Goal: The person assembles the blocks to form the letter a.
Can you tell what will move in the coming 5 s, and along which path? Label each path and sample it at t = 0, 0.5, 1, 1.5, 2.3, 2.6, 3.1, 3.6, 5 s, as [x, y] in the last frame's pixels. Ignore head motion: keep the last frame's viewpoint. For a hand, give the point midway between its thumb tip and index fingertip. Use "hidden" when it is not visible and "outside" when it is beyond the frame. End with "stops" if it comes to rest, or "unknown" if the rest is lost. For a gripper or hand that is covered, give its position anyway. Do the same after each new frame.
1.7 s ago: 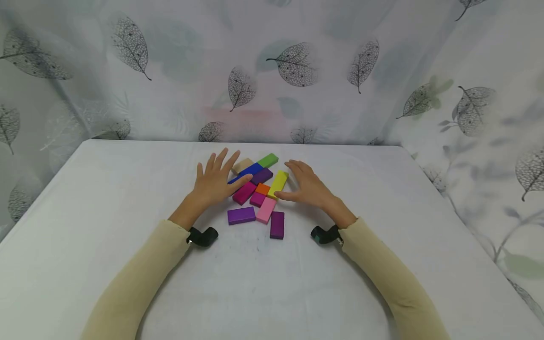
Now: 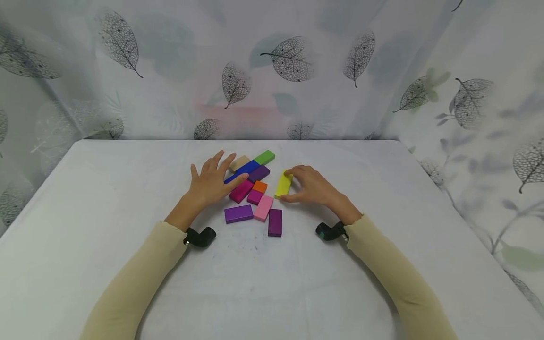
yellow rectangular block: [284, 184] [290, 185] [297, 188] stops
small orange block: [260, 187] [260, 187] [260, 187] [260, 187] [262, 188] [261, 188] [259, 190] [262, 187] [297, 210]
right hand: [285, 187] [293, 190] [299, 193] stops

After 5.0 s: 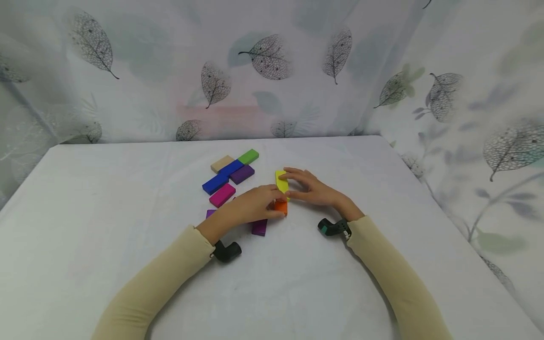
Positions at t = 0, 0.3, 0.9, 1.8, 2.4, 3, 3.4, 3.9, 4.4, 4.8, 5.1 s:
dark purple rectangular block: [242, 174] [242, 174] [242, 174] [243, 173] [244, 173] [246, 175] [251, 178] [260, 176] stops
left hand: [287, 209] [286, 209] [286, 207] [268, 186] [248, 177] [248, 178] [252, 181] [261, 178] stops

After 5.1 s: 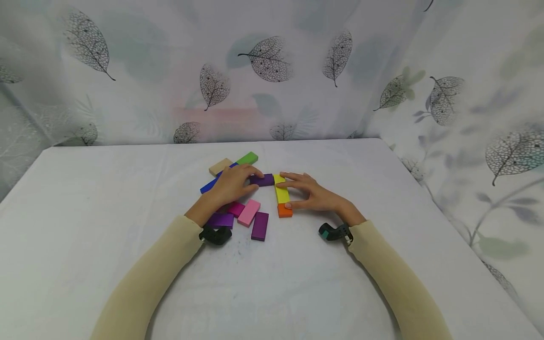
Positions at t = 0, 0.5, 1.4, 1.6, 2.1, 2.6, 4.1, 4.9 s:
blue rectangular block: hidden hidden [232, 172] [231, 172] [235, 177] [233, 183] stops
left hand: [263, 182] [263, 181] [237, 173] [236, 174] [237, 178] [235, 184] [239, 188] [244, 186]

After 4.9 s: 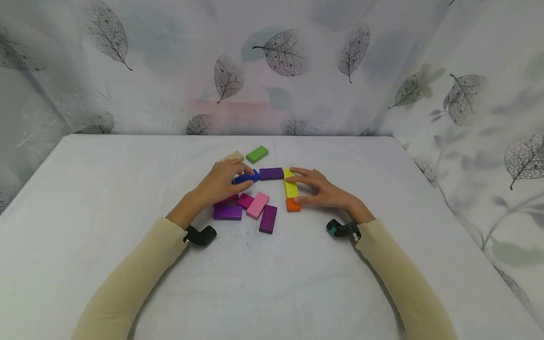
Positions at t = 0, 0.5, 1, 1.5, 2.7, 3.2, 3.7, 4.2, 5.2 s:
light pink rectangular block: [258, 205] [258, 205] [258, 204] [261, 207] [275, 206] stops
left hand: [255, 180] [263, 193] [265, 205] [268, 210] [281, 210] [281, 209] [274, 207] [261, 207] [243, 212]

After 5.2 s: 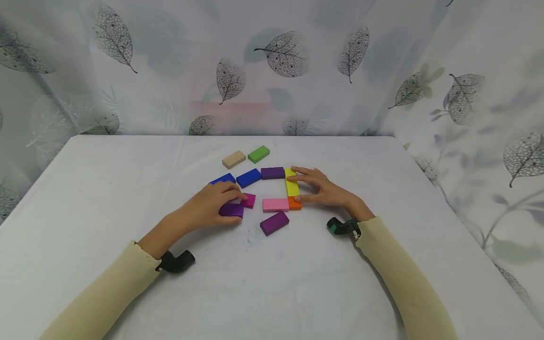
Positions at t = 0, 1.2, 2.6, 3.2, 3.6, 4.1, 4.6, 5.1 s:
bright violet rectangular block: [231, 211] [242, 218] [248, 210] stops
small magenta block: [248, 200] [248, 200] [248, 200] [250, 196] [249, 196] [249, 195] [243, 196] [229, 192]
left hand: [245, 210] [251, 220] [257, 211] [254, 203] [252, 198] [252, 199] [245, 198] [232, 194]

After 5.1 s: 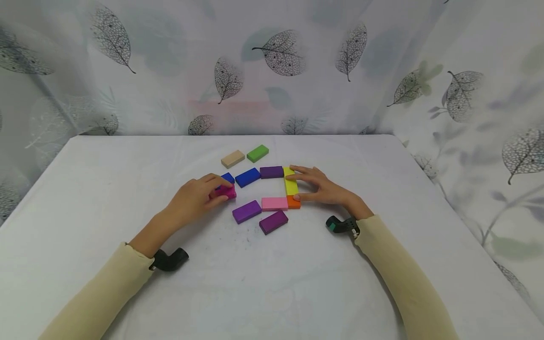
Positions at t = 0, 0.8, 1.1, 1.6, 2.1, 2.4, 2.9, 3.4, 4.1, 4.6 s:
small magenta block: [228, 192] [201, 181] stops
long magenta block: [222, 193] [222, 193] [222, 193] [222, 193] [223, 194] [223, 194] [225, 198] [220, 204] [218, 216] [213, 220]
left hand: [230, 193] [201, 183] [199, 183] [204, 185] [222, 198] [221, 200] [224, 203] [220, 209] [225, 217] [216, 221]

